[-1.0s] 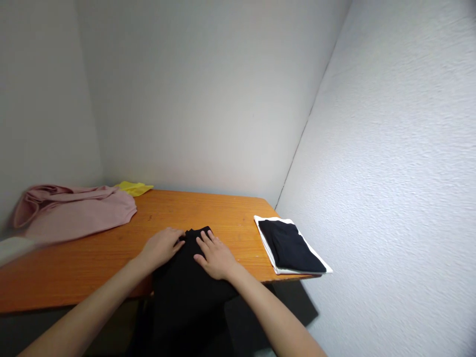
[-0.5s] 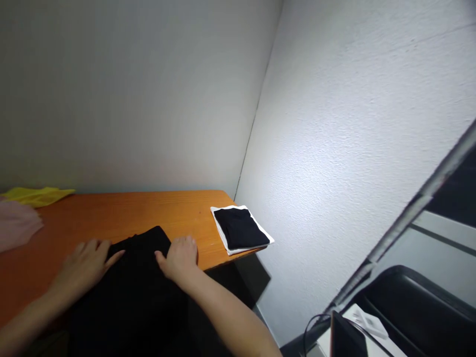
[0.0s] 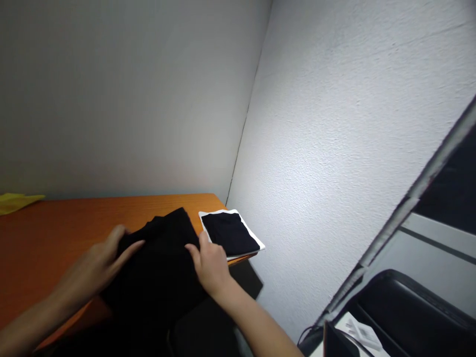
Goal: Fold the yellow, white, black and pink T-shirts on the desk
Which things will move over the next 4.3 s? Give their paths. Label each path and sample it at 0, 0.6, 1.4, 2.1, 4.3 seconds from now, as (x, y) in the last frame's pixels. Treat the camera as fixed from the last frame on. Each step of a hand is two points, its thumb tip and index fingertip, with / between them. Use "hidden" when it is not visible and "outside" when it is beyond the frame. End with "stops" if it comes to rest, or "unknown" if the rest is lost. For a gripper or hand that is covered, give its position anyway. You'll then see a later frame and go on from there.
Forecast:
folded black T-shirt: (158, 266) (235, 235) (231, 232) stops
pink T-shirt: outside outside outside outside (169, 325)
left hand: (149, 239)/(137, 237) (225, 220)/(225, 209) (133, 236)/(130, 221) outside (9, 288)/(28, 300)
right hand: (189, 246)/(196, 243) (239, 221)/(245, 220) (211, 224)/(213, 209) (210, 222)/(211, 212) (172, 293)/(173, 280)

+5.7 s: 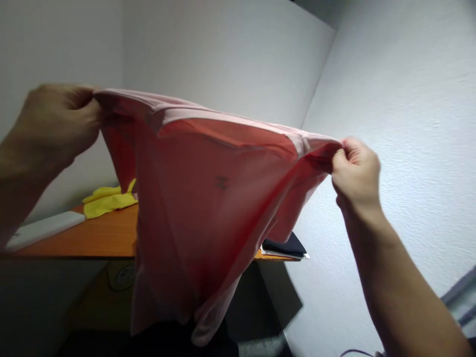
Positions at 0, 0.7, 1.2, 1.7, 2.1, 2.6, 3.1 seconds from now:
pink T-shirt: (205, 208) (201, 225) (200, 231) (192, 238) (192, 237) (186, 233) (188, 232)

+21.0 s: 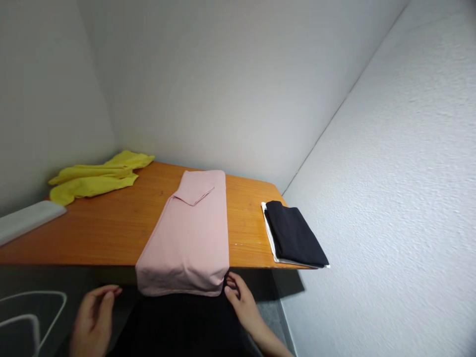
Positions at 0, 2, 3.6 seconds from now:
left hand: (113, 292)/(116, 284) (156, 191)/(153, 188) unknown
right hand: (228, 289)/(226, 277) (240, 212)/(233, 219) (206, 210)/(213, 198)

